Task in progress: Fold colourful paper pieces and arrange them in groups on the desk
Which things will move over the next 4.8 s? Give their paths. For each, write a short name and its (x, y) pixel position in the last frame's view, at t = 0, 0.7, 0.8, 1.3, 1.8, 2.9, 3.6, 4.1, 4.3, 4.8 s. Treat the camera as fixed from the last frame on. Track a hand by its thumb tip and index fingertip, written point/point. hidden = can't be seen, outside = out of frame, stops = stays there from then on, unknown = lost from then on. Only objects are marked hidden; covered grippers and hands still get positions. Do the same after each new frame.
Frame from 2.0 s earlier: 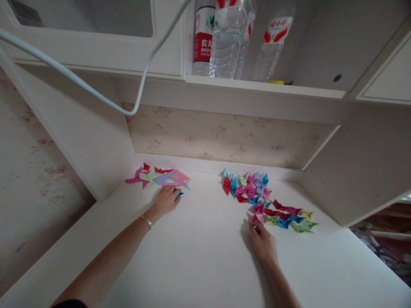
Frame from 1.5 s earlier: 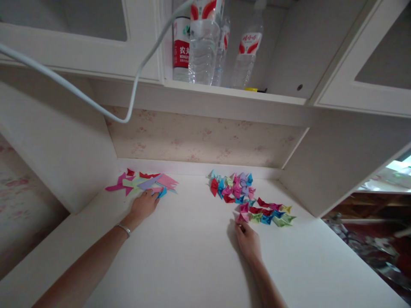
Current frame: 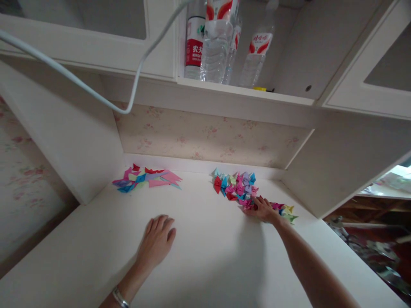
bunch of pink and red paper cranes: (250, 204) (227, 207) (225, 206) (201, 200) (153, 177) (157, 179) (157, 179) (157, 179) hidden hidden
bunch of blue and green paper cranes: (272, 217) (272, 217) (272, 217) (272, 217) (272, 217) (268, 210) (249, 213) (173, 194) (155, 179) (157, 181)
right hand: (246, 210)/(251, 197) (229, 211)/(227, 202) (227, 211)/(225, 205) (201, 203)/(201, 203) (150, 173)/(154, 167) (261, 216)/(269, 201) (244, 214)/(244, 211) (165, 182)/(165, 189) (161, 167)/(155, 173) (222, 200)/(220, 201)

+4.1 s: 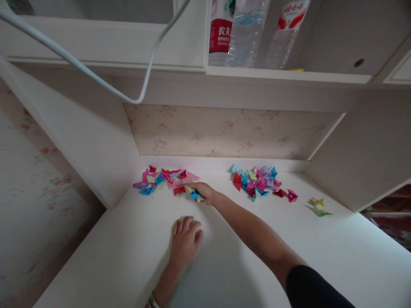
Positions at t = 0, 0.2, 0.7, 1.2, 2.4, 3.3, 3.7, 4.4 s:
bunch of blue and green paper cranes: (195, 194) (175, 180) (177, 182) (177, 182) (177, 182) hidden hidden hidden
yellow and green paper cranes: (319, 207) (319, 207) (319, 207) hidden (279, 199) (174, 179) stops
red and magenta paper cranes: (286, 194) (286, 194) (286, 194) (286, 194) (274, 193) hidden hidden hidden
left hand: (199, 231)/(202, 226) (199, 231)/(201, 226) (199, 230)/(202, 225) (201, 231)/(201, 224) (200, 229)/(202, 224) (199, 230)/(201, 224) (219, 221)/(221, 216) (268, 196)/(259, 184)
right hand: (187, 183)/(188, 190) (181, 168)/(176, 174) (248, 198)/(245, 199) (308, 197)/(311, 192) (268, 194)/(269, 194) (196, 191)/(195, 191) (249, 212)/(248, 221) (240, 222)/(240, 230)

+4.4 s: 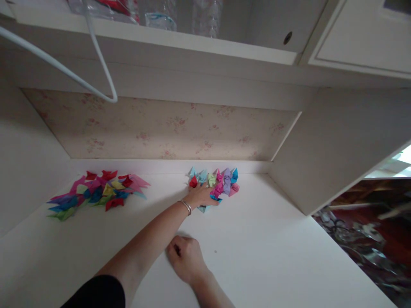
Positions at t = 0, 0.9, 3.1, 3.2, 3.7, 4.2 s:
bunch of pink and blue paper cranes: (214, 193) (130, 186) (132, 187) (132, 187) hidden hidden
red paper crane: (194, 182) (165, 212) (165, 212) (165, 212) (165, 212) (159, 211)
bunch of purple and blue paper cranes: (230, 179) (230, 179) (167, 194) (162, 195) (118, 169) (104, 184)
left hand: (219, 205)/(214, 190) (129, 189)/(132, 179) (141, 258)/(143, 237) (140, 259)/(143, 238) (138, 259)/(141, 238) (137, 259)/(140, 240)
right hand: (171, 245)/(171, 255) (172, 238)/(173, 249) (159, 201)/(165, 191) (153, 202)/(159, 195) (99, 176)/(118, 170) (139, 218)/(152, 200)

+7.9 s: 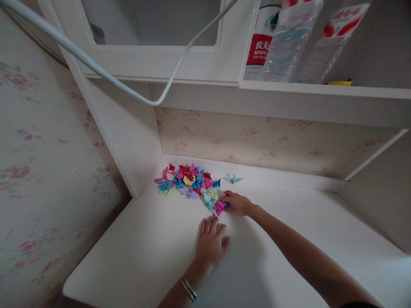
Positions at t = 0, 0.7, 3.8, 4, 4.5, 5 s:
bunch of pink and purple paper cranes: (220, 206) (220, 203) (207, 199) (207, 199) (204, 197) (169, 182)
pale blue paper crane: (232, 180) (232, 180) hidden (205, 170) hidden hidden
left hand: (229, 238)/(227, 227) (229, 237)/(226, 227) (220, 235)/(222, 227) (219, 236)/(222, 228) (211, 212)/(214, 207) (180, 193)/(181, 189)
right hand: (225, 210)/(220, 200) (222, 199)/(221, 200) unknown

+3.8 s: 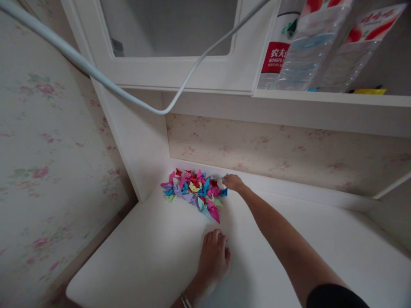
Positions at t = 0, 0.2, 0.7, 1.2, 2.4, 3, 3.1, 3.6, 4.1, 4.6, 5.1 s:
bunch of pink and purple paper cranes: (213, 208) (213, 208) (210, 207) (175, 188) hidden hidden hidden hidden hidden hidden hidden
left hand: (226, 251)/(229, 242) (225, 252)/(228, 243) (217, 224)/(221, 219) (186, 200)/(187, 196) (243, 245)/(241, 252) (259, 263)/(246, 275) (259, 263)/(246, 275) (257, 265)/(244, 274) (260, 270)/(249, 282) (258, 265)/(249, 278) (258, 267)/(248, 277)

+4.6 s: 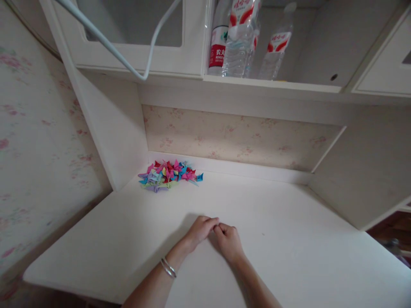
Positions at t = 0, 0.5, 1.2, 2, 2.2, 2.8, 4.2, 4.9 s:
pale green paper crane: (166, 185) (166, 185) (166, 185) (166, 185) (166, 185) (168, 184) (216, 215) (215, 214)
left hand: (219, 219)/(212, 230) (219, 220)/(211, 229) (217, 222)/(211, 230) (218, 219)/(212, 230) (206, 209)/(202, 221) (172, 189)/(172, 187) (209, 211)/(207, 209) (212, 218)/(214, 222)
right hand: (216, 226)/(217, 240) (216, 223)/(216, 236) (216, 224)/(216, 236) (216, 221)/(213, 233) (215, 221)/(215, 235) (213, 221)/(215, 237) (221, 213)/(218, 220) (222, 212)/(217, 217)

